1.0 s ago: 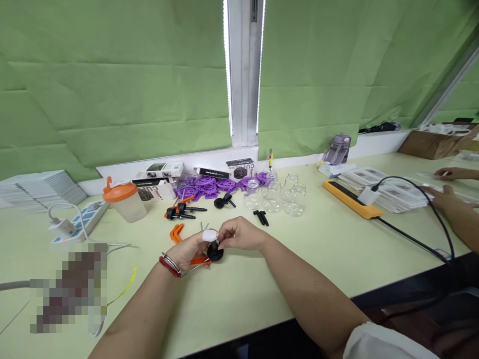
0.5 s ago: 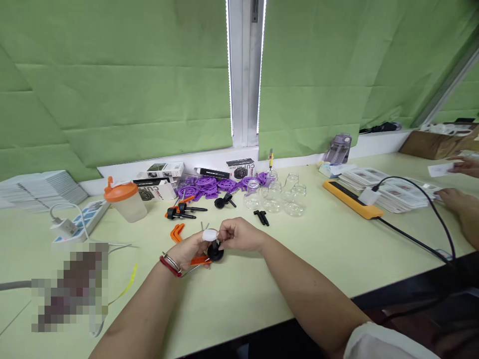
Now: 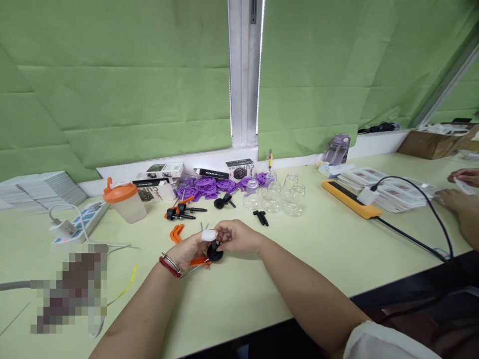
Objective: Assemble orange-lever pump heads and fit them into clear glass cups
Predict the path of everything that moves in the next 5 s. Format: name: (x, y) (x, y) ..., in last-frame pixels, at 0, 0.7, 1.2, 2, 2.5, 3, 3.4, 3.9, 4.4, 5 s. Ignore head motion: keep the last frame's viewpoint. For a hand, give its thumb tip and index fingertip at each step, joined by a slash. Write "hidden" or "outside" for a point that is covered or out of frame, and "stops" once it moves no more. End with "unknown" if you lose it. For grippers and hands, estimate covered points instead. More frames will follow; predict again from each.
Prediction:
black pump head with orange lever: (213, 253) (214, 252) (213, 251) (213, 251) (199, 217) (208, 218) (205, 224) (197, 215) (198, 201) (205, 198)
left hand: (218, 235)/(224, 238) (217, 233)/(224, 238) (217, 232)/(222, 237) (213, 230)/(213, 245) (198, 239)/(197, 205) (211, 228)/(200, 210) (211, 225)/(210, 223) (201, 215)/(200, 210) (197, 201)/(192, 202) (203, 202)/(198, 199)
right hand: (219, 252)/(220, 243) (218, 252)/(219, 242) (218, 251)/(217, 241) (216, 250)/(215, 244) (227, 215)/(212, 243) (216, 234)/(213, 233) (219, 233)/(212, 228) (219, 231)/(215, 213) (228, 223)/(228, 224) (229, 222)/(231, 227)

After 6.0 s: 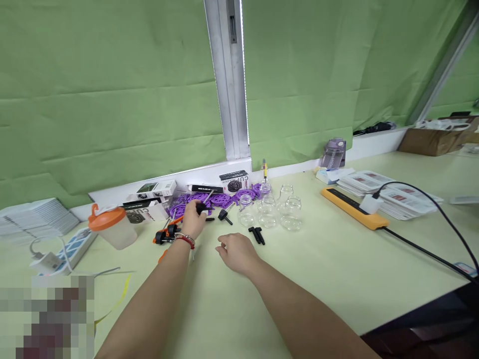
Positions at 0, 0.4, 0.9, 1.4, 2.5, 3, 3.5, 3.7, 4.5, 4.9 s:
black pump body with tube: (181, 231) (133, 248) (122, 261) (142, 265) (187, 277) (190, 281) (194, 282) (194, 280) (172, 275) (163, 262)
orange lever: (165, 260) (165, 260) (164, 267) (200, 241) (207, 264) (205, 276) (204, 279) (205, 276) (189, 258) (176, 243)
right hand: (220, 248)/(223, 253) (198, 271)/(195, 269) (168, 281)/(173, 279) (203, 245)/(208, 253) (219, 267)/(226, 273) (219, 279)/(229, 278) (221, 274)/(226, 272) (222, 275)/(229, 272) (215, 258)/(214, 268) (195, 268)/(191, 265)

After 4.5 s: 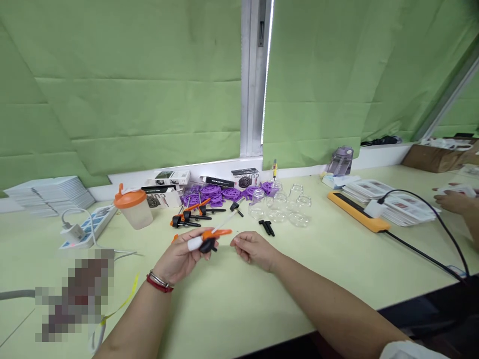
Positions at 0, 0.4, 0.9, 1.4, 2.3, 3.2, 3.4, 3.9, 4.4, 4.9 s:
black pump body with tube: (207, 243) (197, 234) (194, 232) (221, 248) (230, 255) (225, 254) (224, 252) (224, 264) (212, 244) (212, 245)
orange lever: (215, 234) (200, 223) (200, 223) (223, 241) (237, 251) (242, 258) (216, 248) (216, 238) (216, 229) (216, 229)
thin metal pin: hidden hidden hidden (226, 223) (225, 241) hidden hidden hidden (219, 250) (218, 250)
left hand: (206, 241)/(214, 231) (195, 228)/(197, 216) (192, 225)/(198, 219) (223, 250)/(229, 232) (229, 252)/(234, 249) (227, 253)/(233, 245) (225, 255)/(230, 242) (232, 257)/(232, 249) (214, 234)/(214, 235) (213, 236)/(214, 236)
right hand: (234, 240)/(231, 249) (211, 249)/(206, 247) (213, 242)/(210, 240) (233, 214)/(230, 213) (223, 229)/(226, 227) (217, 243)/(218, 245) (220, 265)/(213, 251) (221, 261)/(215, 260) (247, 223)/(243, 223) (238, 237)/(235, 237)

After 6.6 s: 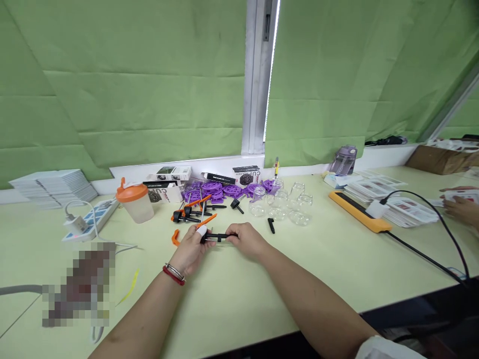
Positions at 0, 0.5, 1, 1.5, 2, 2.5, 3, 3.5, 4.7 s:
black pump body with tube: (204, 237) (206, 236) (205, 234) (204, 230) (203, 225) (202, 220) (209, 218) (212, 223) (215, 251)
orange lever: (207, 221) (207, 221) (208, 220) (208, 223) (208, 225) (208, 227) (206, 231) hidden (201, 266)
right hand: (229, 238)/(225, 240) (227, 241)/(225, 241) (226, 241)/(224, 240) (222, 241)/(221, 240) (215, 241)/(219, 238) (212, 249)/(214, 246) (216, 243)/(217, 245) (216, 241)/(218, 246) unknown

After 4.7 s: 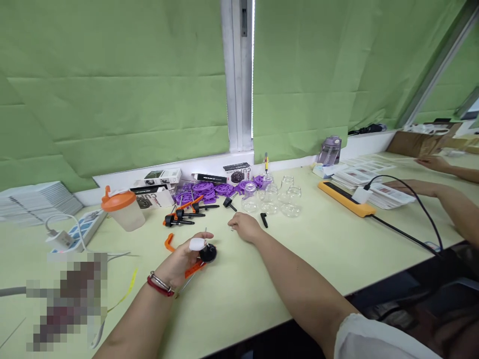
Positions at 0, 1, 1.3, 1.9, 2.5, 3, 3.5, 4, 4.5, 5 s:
left hand: (204, 240)/(214, 236) (209, 239)/(218, 242) (209, 239)/(215, 243) stops

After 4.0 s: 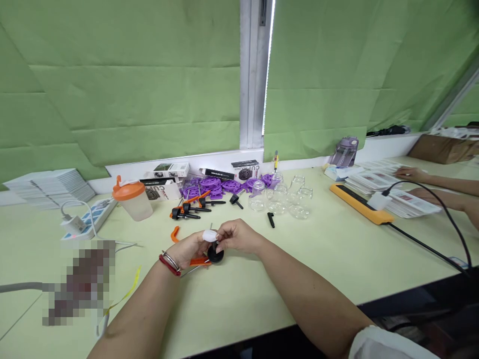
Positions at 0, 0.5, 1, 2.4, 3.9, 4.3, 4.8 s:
right hand: (216, 253)/(219, 243) (215, 251)/(217, 245) (223, 247)/(217, 248) (228, 247)/(222, 250) (222, 244)/(221, 242) (223, 246)/(222, 239) (223, 251)/(224, 240)

